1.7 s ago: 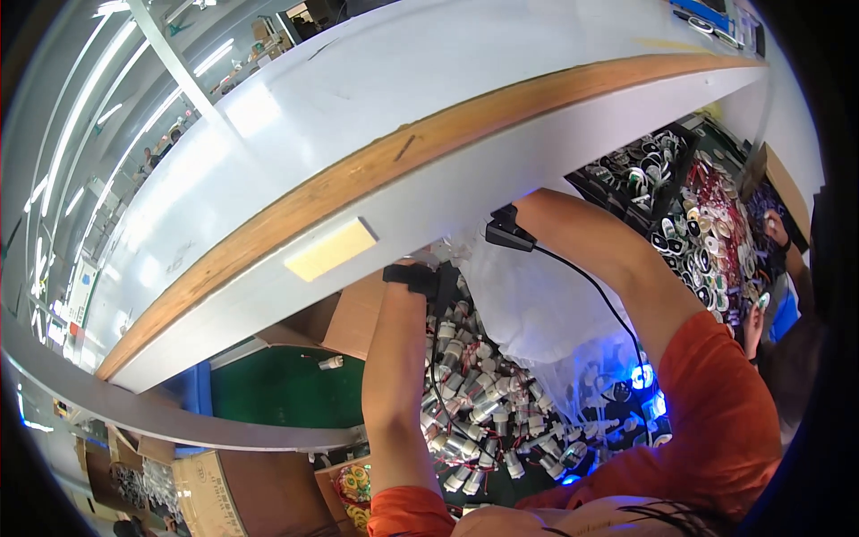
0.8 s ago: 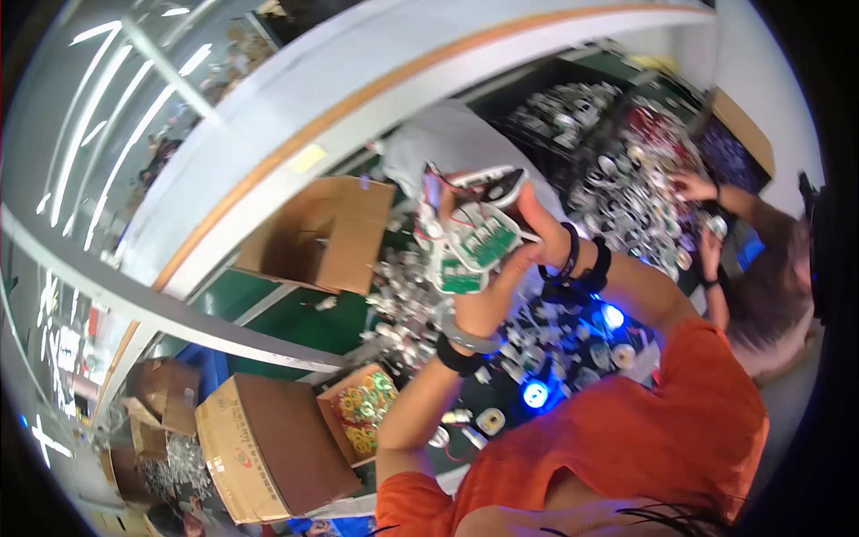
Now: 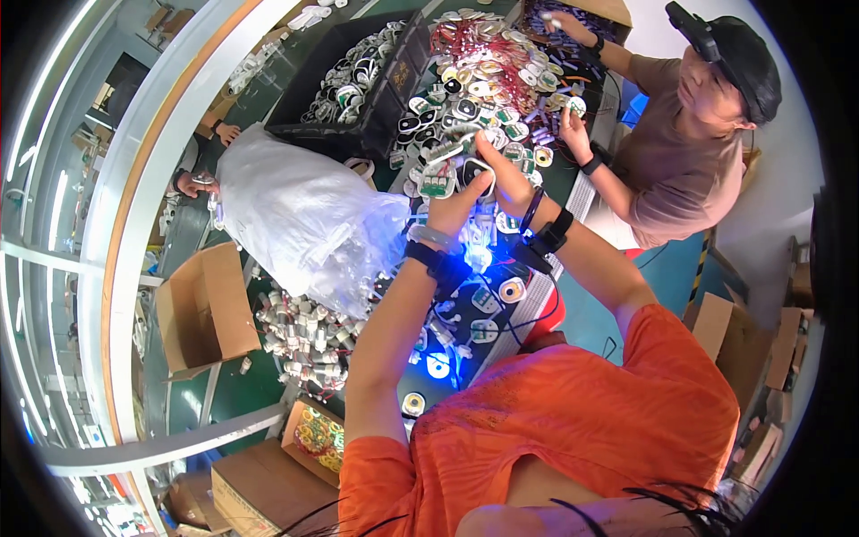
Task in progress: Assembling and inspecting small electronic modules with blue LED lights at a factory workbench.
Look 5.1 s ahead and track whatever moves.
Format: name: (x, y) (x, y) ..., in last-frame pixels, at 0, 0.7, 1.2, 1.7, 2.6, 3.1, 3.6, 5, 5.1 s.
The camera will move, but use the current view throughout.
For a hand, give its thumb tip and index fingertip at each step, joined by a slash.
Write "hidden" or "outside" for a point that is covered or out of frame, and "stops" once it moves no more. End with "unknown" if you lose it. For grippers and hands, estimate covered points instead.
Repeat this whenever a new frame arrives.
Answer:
bunch of white circuit-board modules: (452, 168) (436, 174) hidden hidden hidden hidden hidden hidden hidden
black-faced oval module: hidden (236, 177) (236, 177) (210, 173) hidden hidden hidden hidden hidden
left hand: (491, 176)/(473, 147) (399, 176)/(386, 160) (231, 203)/(229, 205) (207, 177)/(209, 187) (367, 197)/(379, 198) (363, 478)/(364, 464) (448, 373)/(433, 361) (425, 344)/(410, 337) (421, 340)/(411, 334)
right hand: (482, 132)/(449, 142) (452, 144)/(445, 153) (463, 210)/(457, 211) (463, 234)/(459, 236) (526, 270)/(515, 271) (740, 379)/(713, 381) (711, 345)/(689, 316) (446, 336)/(439, 308) (445, 336)/(437, 309)

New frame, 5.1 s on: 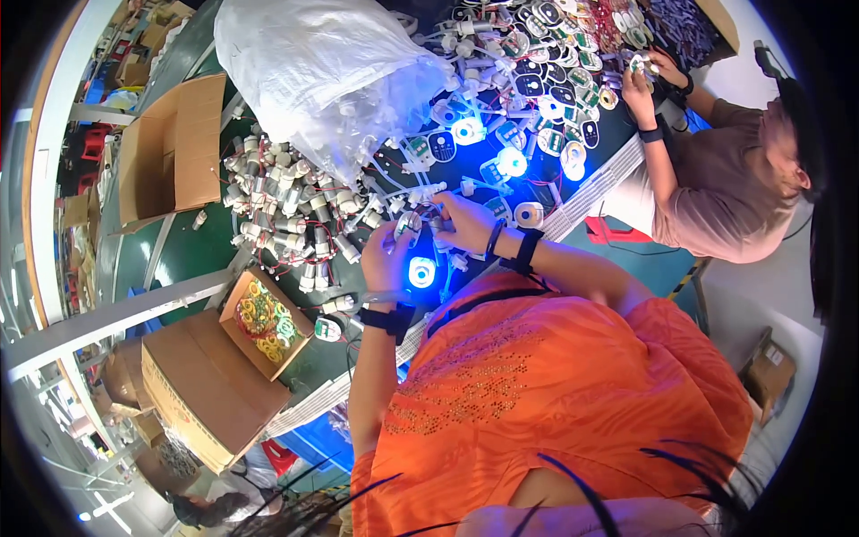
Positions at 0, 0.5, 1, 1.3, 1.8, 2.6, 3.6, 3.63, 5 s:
white circuit module with wired pump and blue LED: (407, 227) (395, 238) (341, 240) (342, 289) (337, 290) (334, 307) (321, 322) (316, 338) (360, 467)
left hand: (408, 234)/(397, 224) (391, 256)/(383, 238) (343, 287)/(323, 264) (335, 298)/(319, 274) (335, 316)/(318, 293) (329, 319)/(314, 289) (349, 366)/(279, 287) (361, 373)/(290, 296) (358, 450)/(366, 444)
right hand: (436, 238)/(437, 205) (438, 270)/(421, 226) (460, 262)/(451, 247) (493, 260)/(467, 249) (449, 260)/(429, 253) (367, 311)/(324, 300) (354, 329)/(312, 313) (352, 343)/(309, 323) (417, 321)/(400, 315)

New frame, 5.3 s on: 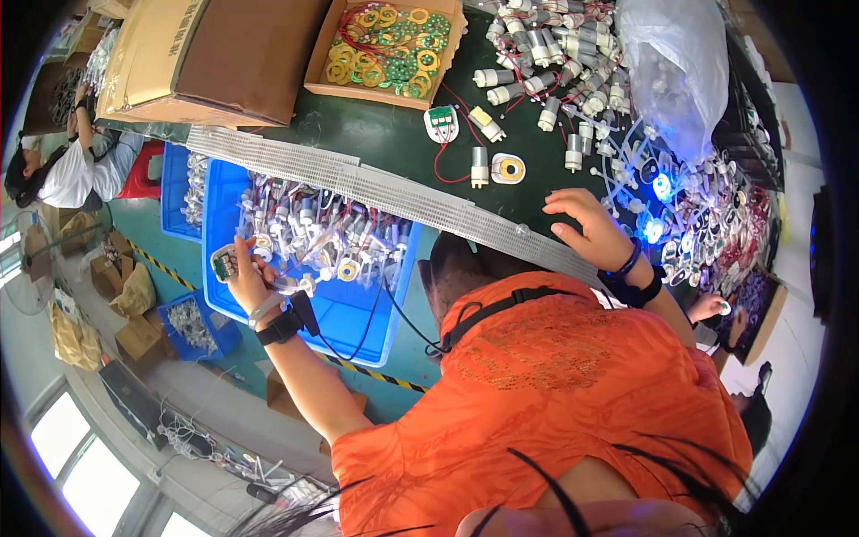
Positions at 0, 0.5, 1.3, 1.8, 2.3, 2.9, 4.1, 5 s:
black-faced circuit module with blue LED ring: (650, 171) (650, 171) (650, 171) (650, 171) (650, 171) hidden (634, 185) (656, 176)
left hand: (237, 240)/(254, 242) (390, 231)/(380, 229) (575, 206)/(572, 198) (604, 218)/(602, 210) (618, 212)/(616, 206) (634, 185)/(653, 176) (633, 195)/(644, 178) (654, 182)/(652, 173)
right hand: (557, 229)/(552, 210) (560, 247)/(557, 231) (606, 282)/(604, 275) (648, 218)/(657, 216) (667, 196)/(670, 198) (682, 215)/(693, 211) (620, 212)/(630, 195) (655, 214)/(671, 194)

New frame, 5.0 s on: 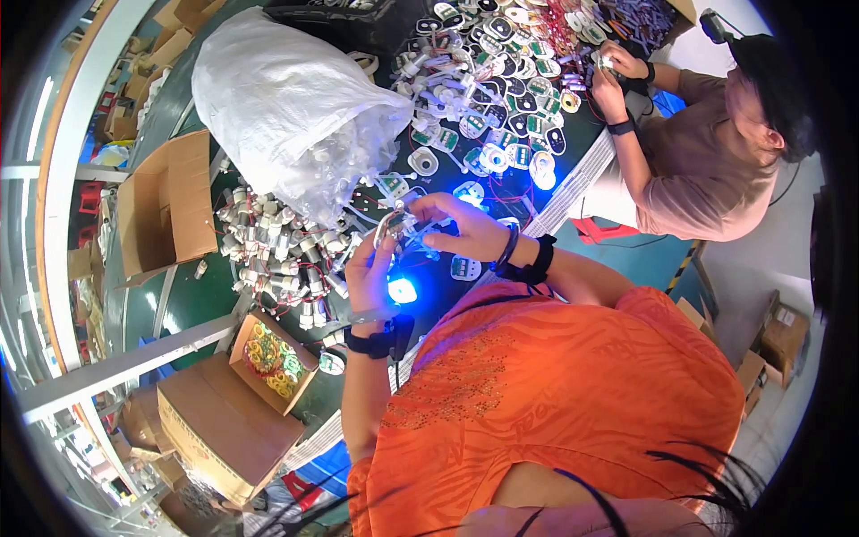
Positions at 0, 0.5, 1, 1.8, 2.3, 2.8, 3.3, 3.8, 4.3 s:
black-faced circuit module with blue LED ring: (389, 228) (348, 251) (306, 271) (190, 353) (306, 373) (366, 331) hidden hidden hidden
small grey and white pump motor: (374, 278) (374, 278) (374, 278) (374, 278) (374, 278) (374, 278) (377, 274) (367, 298) (414, 294)
clear tube with white connector: hidden hidden hidden hidden hidden hidden (372, 203) (375, 246) (407, 271)
left hand: (391, 240)/(390, 224) (349, 266)/(352, 249) (304, 292)/(314, 280) (195, 373)/(192, 349) (313, 376)/(308, 365) (375, 320)/(369, 319) (389, 288)/(387, 271) (376, 306)/(360, 291) (420, 302)/(406, 289)
right hand: (428, 237)/(414, 206) (375, 241)/(355, 224) (410, 243)/(393, 233) (450, 283)/(441, 272) (379, 253)/(379, 242) (351, 246)/(360, 229) (361, 242)/(364, 233) (354, 244)/(348, 234) (413, 261)/(415, 258)

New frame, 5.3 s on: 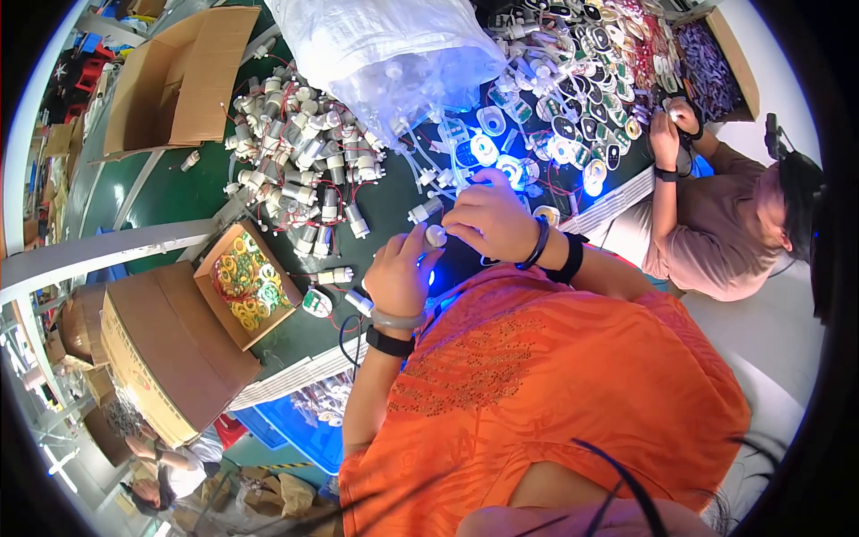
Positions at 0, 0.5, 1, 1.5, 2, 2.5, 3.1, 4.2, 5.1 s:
small grey and white pump motor: (434, 238) (441, 246) (449, 250) (443, 231) (438, 237) (427, 247) hidden (430, 212) (430, 212)
clear tube with white connector: (448, 231) (454, 229) (460, 228) (465, 227) (458, 249) hidden hidden (430, 299) (430, 299)
left hand: (436, 254)/(423, 228) (440, 264)/(429, 237) (445, 267)/(437, 243) (438, 241)/(429, 223) (424, 248)/(431, 226) (402, 248)/(396, 243) (373, 252)/(384, 236) (377, 269)/(362, 256) (373, 271)/(375, 258)
right hand: (453, 232)/(452, 228) (458, 241)/(459, 238) (463, 248)/(470, 247) (404, 198)/(423, 201) (379, 216)/(387, 227) (397, 216)/(408, 218) (423, 244)/(422, 239) (416, 255)/(413, 253) (411, 263)/(411, 257)

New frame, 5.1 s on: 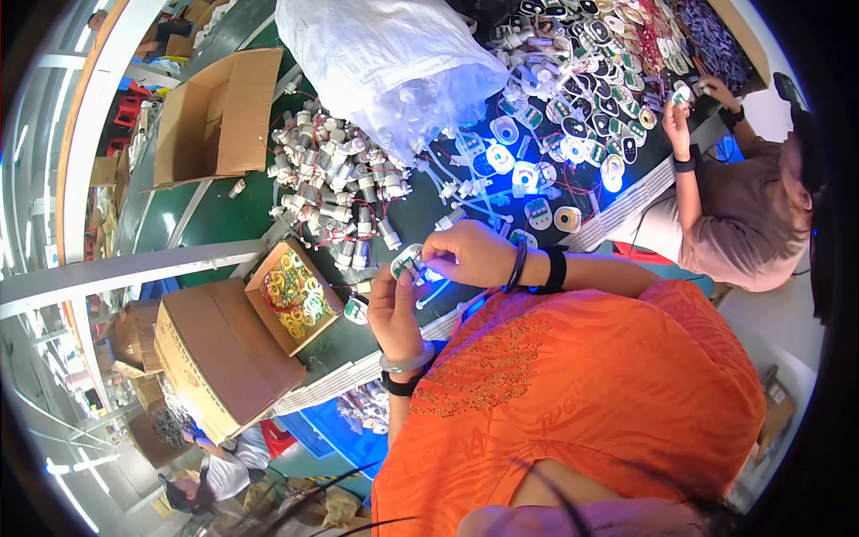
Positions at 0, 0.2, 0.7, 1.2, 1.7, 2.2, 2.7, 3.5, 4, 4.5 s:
black-faced circuit module with blue LED ring: (407, 262) (405, 264) (409, 259) (411, 258) (412, 257) (413, 253) (406, 241) (390, 240) (384, 249) (373, 268)
small grey and white pump motor: (450, 220) (450, 220) (450, 220) (450, 220) (450, 220) (450, 220) (450, 220) (450, 220) (418, 247) (426, 279)
clear tube with white connector: (432, 294) (432, 294) (432, 294) (432, 294) (432, 294) (432, 294) (432, 294) (437, 306) (392, 241) hidden
left hand: (398, 276)/(400, 264) (398, 275)/(398, 262) (407, 273)/(405, 258) (412, 272)/(408, 259) (415, 270)/(411, 254) (417, 266)/(410, 250) (408, 259)/(401, 240) (384, 254)/(375, 241) (372, 267)/(360, 249) (361, 293)/(343, 268)
right hand: (432, 267)/(432, 262) (434, 264)/(431, 256) (433, 262)/(429, 257) (436, 259)/(432, 254) (434, 258)/(432, 253) (431, 257)/(431, 250) (426, 251)/(423, 245) (442, 290)/(445, 284) (414, 235)/(397, 230) (408, 266)/(377, 273)

